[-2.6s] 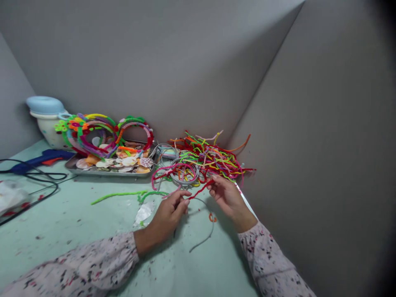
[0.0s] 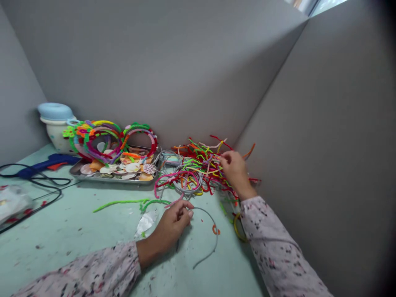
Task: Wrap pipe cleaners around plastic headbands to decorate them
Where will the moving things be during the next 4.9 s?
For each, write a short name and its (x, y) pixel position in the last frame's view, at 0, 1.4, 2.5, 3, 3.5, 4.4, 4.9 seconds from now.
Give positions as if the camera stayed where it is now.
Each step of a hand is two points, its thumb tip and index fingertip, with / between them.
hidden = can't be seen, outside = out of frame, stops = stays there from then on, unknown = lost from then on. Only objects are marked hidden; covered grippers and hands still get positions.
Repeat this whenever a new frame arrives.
pale yellow pipe cleaner: (219, 148) (196, 200) (258, 134) (283, 105) (275, 97) (195, 207) (208, 197)
left hand: (193, 212)/(194, 210) (192, 205)/(191, 198) (194, 214)/(194, 215) (192, 213)/(193, 216) (192, 212)/(194, 217) (197, 216)/(190, 210) (200, 230)/(194, 227)
right hand: (222, 159)/(223, 157) (204, 198)/(196, 193) (267, 125)/(258, 126) (291, 96)/(279, 95) (279, 89)/(268, 83) (189, 198)/(181, 194) (228, 168)/(222, 164)

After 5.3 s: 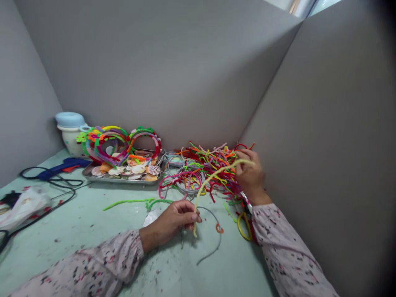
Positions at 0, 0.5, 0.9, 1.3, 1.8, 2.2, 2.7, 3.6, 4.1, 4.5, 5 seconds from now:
pale yellow pipe cleaner: (210, 177) (220, 183) (235, 187) (232, 186) (218, 190) (215, 191) (208, 202) (195, 217) (194, 218) (183, 234) (181, 236)
left hand: (199, 216)/(196, 215) (199, 214)/(199, 216) (198, 210)/(199, 210) (200, 213)/(201, 207) (200, 213)/(201, 216) (197, 205)/(200, 218) (200, 210)/(203, 222) (202, 213)/(201, 223) (201, 214)/(202, 226) (202, 214)/(202, 222) (200, 214)/(199, 222)
right hand: (236, 163)/(232, 154) (209, 190)/(202, 194) (218, 189)/(214, 197) (219, 188)/(215, 195) (211, 191)/(206, 196) (217, 188)/(211, 195) (213, 189)/(208, 196) (209, 193)/(206, 197) (221, 185)/(218, 192) (215, 188)/(213, 195) (223, 185)/(221, 190)

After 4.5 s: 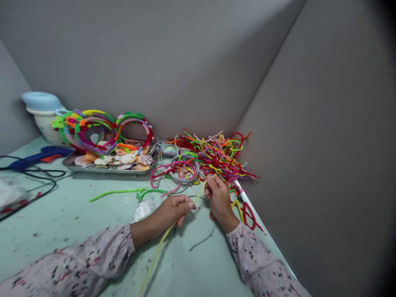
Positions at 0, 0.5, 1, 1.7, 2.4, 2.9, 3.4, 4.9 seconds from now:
pale yellow pipe cleaner: (174, 224) (172, 226) (172, 230) (168, 232) (169, 231) (169, 231) (169, 229) (184, 209)
right hand: (209, 177)/(207, 184) (217, 174)/(215, 179) (209, 176)/(207, 180) (204, 179)/(200, 183) (207, 178)/(200, 181) (207, 178)/(206, 184) (203, 180)/(198, 183) (207, 177)/(202, 182)

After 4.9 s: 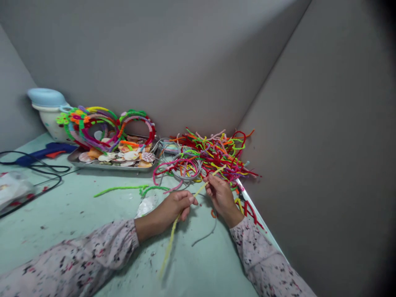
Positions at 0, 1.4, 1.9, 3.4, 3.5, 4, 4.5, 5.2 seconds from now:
pale yellow pipe cleaner: (186, 206) (218, 178) (226, 169) (220, 166) (220, 166) (220, 166) (226, 166) (221, 163)
left hand: (195, 198)/(196, 206) (196, 200)/(198, 209) (195, 197)/(196, 205) (190, 190)/(189, 199) (190, 191)/(189, 199) (192, 194)/(190, 201) (187, 195)/(186, 203) (187, 206)/(185, 198)
right hand: (209, 175)/(205, 180) (221, 171)/(216, 175) (217, 173)/(209, 175) (199, 185)/(199, 192) (199, 186)/(198, 192) (199, 186)/(196, 191) (198, 189)/(194, 190) (209, 181)/(207, 188)

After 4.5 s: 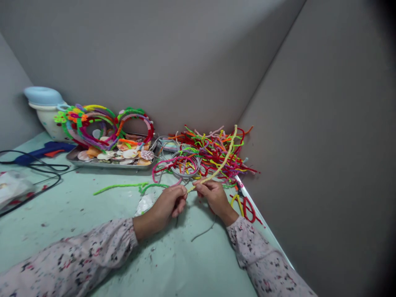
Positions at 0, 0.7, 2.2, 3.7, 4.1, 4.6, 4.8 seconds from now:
pale yellow pipe cleaner: (224, 163) (219, 160) hidden (234, 159) (248, 157) (265, 153) (263, 152)
thin grey plastic headband: (208, 200) (201, 191) (207, 178) (200, 192) (214, 185) (225, 177) (224, 179)
left hand: (186, 192)/(185, 200) (186, 203)/(184, 195) (181, 186)/(181, 183) (192, 190)/(192, 198) (188, 188)/(189, 199) (193, 193)/(190, 206) (195, 201)/(196, 198)
right hand: (197, 185)/(193, 187) (208, 177)/(206, 184) unknown

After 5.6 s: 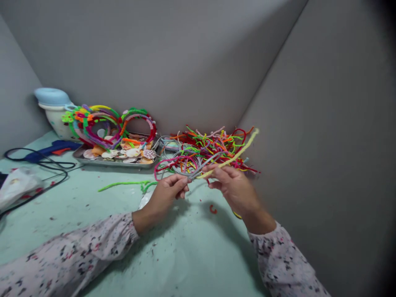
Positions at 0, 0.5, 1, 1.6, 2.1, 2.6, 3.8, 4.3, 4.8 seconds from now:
pale yellow pipe cleaner: (231, 160) (265, 189) (241, 194) (231, 207) (234, 207) (239, 205) (230, 202) (229, 203) (233, 202)
thin grey plastic headband: (206, 163) (198, 166) (201, 174) (200, 189) (204, 194) (206, 186) (205, 183) (206, 188) (207, 187)
left hand: (190, 179)/(189, 186) (186, 177)/(188, 182) (189, 182)/(188, 191) (188, 182)/(187, 187) (187, 182)/(186, 188) (190, 188)/(190, 186) stops
right hand: (215, 167)/(208, 168) (199, 181)/(200, 180) (195, 185)/(196, 185) (190, 190)/(193, 190) (188, 189)/(191, 184) (196, 185)/(195, 186) (194, 183)/(192, 190) (192, 186)/(190, 194) (193, 186)/(192, 189)

